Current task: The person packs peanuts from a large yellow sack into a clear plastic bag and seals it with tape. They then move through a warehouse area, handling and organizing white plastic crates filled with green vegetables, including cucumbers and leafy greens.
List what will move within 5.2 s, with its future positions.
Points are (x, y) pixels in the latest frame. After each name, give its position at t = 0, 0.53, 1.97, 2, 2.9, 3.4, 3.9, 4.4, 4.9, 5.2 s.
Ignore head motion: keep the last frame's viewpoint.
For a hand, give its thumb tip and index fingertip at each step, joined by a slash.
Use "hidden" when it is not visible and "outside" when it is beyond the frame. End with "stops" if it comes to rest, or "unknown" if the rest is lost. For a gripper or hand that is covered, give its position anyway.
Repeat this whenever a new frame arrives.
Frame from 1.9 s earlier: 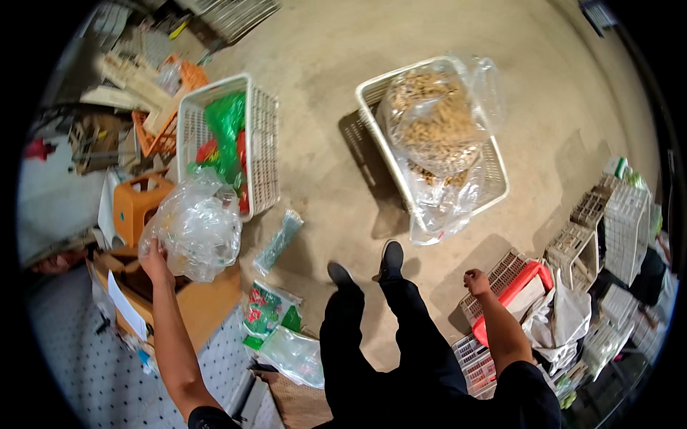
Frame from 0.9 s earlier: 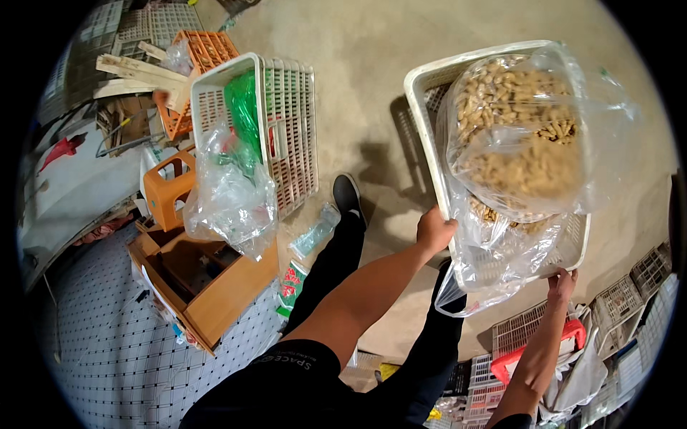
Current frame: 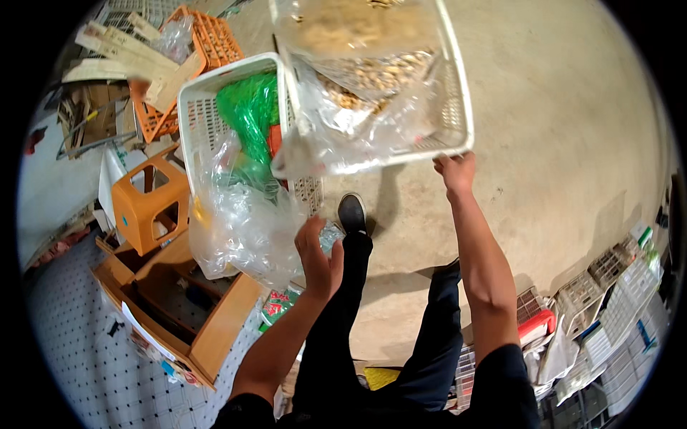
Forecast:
white crate with bagged peanuts: (370, 75) (414, 82) hidden hidden hidden hidden hidden hidden hidden hidden
left hand: (338, 241)/(323, 221) (301, 288)/(300, 272) (455, 408)/(457, 405) (450, 410)/(452, 406) (430, 418)/(432, 415) (430, 405)/(432, 401) (439, 393)/(440, 387) (456, 375)/(456, 371) (449, 399)/(450, 393) (430, 415)/(431, 410)
right hand: (443, 156)/(453, 150) (444, 352)/(445, 348) outside outside outside (314, 382)/(314, 376) (327, 401)/(326, 397) (336, 405)/(333, 399) stops

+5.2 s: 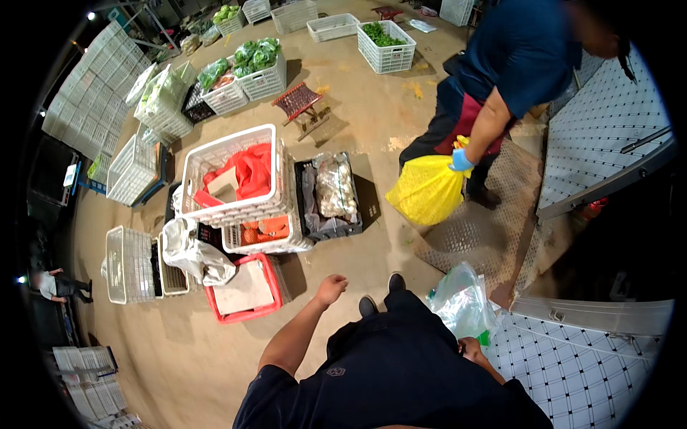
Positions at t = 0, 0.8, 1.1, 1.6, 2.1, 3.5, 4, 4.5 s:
left hand: (347, 281)/(346, 282) (329, 251)/(329, 257) (323, 209)/(321, 213) (378, 55)/(378, 59) (381, 69)/(380, 71) outside outside outside
right hand: (459, 342)/(459, 346) (463, 218)/(462, 221) (460, 180)/(456, 184) (476, 147)/(474, 147) (491, 66)/(489, 67) outside outside outside

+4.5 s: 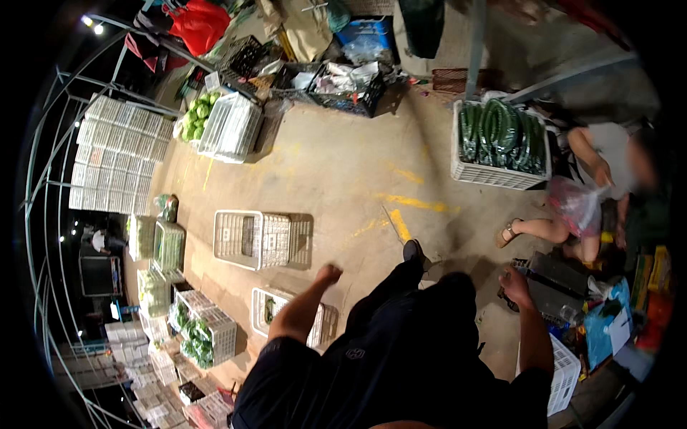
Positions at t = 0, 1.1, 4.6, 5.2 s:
white crate of cucumbers: (500, 143) (484, 151) (346, 187) (317, 159)
left hand: (321, 277)/(316, 274) (450, 116)/(448, 111) (359, 116)/(361, 113) (292, 132)/(294, 132)
right hand: (486, 273)/(489, 263) (481, 184)/(490, 195) (366, 191)/(368, 194) (303, 195)/(310, 197)

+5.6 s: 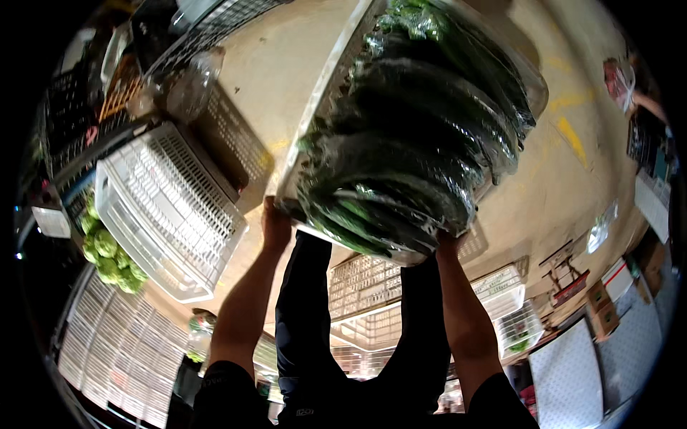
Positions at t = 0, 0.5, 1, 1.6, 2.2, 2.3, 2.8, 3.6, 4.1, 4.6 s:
white crate of cucumbers: (410, 134) (335, 149) (319, 132) (269, 101) (279, 106) (279, 97) (248, 91) stops
left hand: (284, 212)/(282, 202) (326, 268)/(320, 262) (341, 267)/(338, 257) (283, 235)/(291, 228) (294, 228)/(298, 224) (293, 225)/(297, 219) (238, 263)/(242, 266) (297, 267)/(296, 264) (265, 180)/(256, 182) (580, 91)/(573, 90)
right hand: (439, 222)/(457, 210) (432, 188)/(436, 170) (464, 165)/(458, 154) (403, 133)/(405, 115) (412, 106)/(405, 91) (408, 102)/(401, 87) (452, 299)/(456, 301) (345, 342)/(345, 343) (404, 330)/(401, 328) (384, 327)/(379, 325)

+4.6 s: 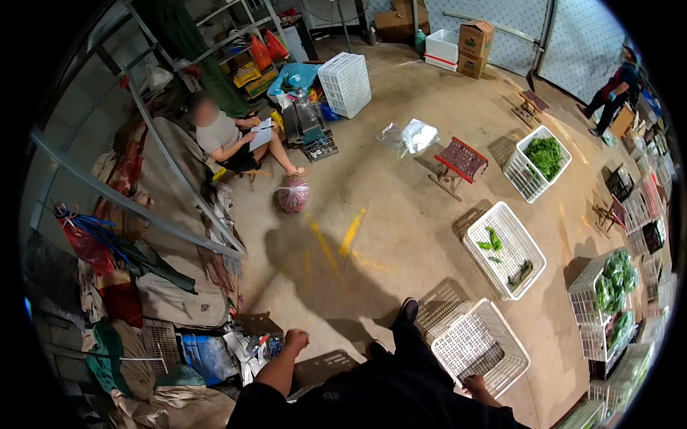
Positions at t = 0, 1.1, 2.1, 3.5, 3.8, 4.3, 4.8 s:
empty bright white crate: (345, 85) (345, 85) (345, 85) (355, 78) (364, 83) (382, 82) (387, 98)
left hand: (313, 334)/(314, 337) (289, 267)/(290, 272) (312, 219)/(312, 222) (345, 121)/(348, 127) (348, 120)/(351, 125) (330, 140)/(333, 143) (349, 194)/(353, 196)
right hand: (467, 379)/(468, 381) (441, 257)/(441, 260) (427, 156)/(430, 159) (343, 75)/(339, 67) (355, 77)/(354, 75) (380, 72)/(382, 68) (363, 82)/(370, 80)

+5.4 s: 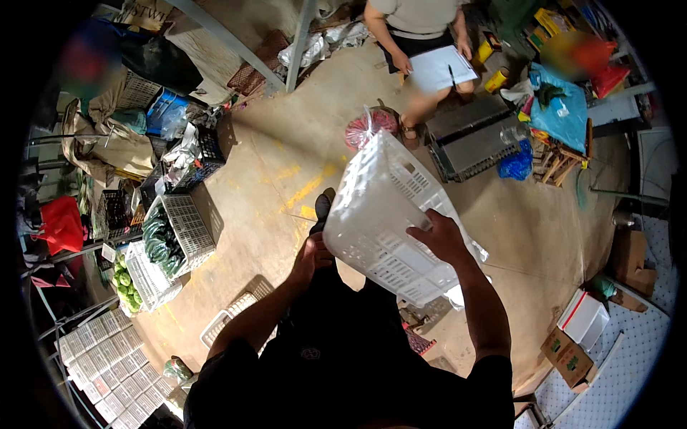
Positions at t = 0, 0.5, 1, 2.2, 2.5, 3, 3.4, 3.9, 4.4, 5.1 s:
empty bright white crate: (397, 220) (297, 140) (282, 108) (316, 111) stops
empty worn off-white crate: (236, 313) (236, 313) (236, 313) (236, 313) (236, 313) (236, 313) (236, 313) (236, 324) (274, 317) (382, 234)
left hand: (309, 238)/(323, 234) (253, 183)/(253, 179) (227, 196)/(225, 195) (233, 199)/(234, 199) (266, 154)/(267, 153) (380, 168)/(382, 166) (302, 212)/(305, 204) (269, 218)/(269, 210) (270, 207)/(273, 203) (271, 177)/(272, 175)
right hand: (409, 230)/(422, 221) (289, 176)/(294, 154) (254, 122)/(261, 115) (367, 260)/(370, 259) (325, 306)/(324, 305) (240, 264)/(241, 261) (239, 298)/(238, 297) (247, 317)/(243, 317) (266, 343)/(261, 340) (341, 294)/(339, 291)

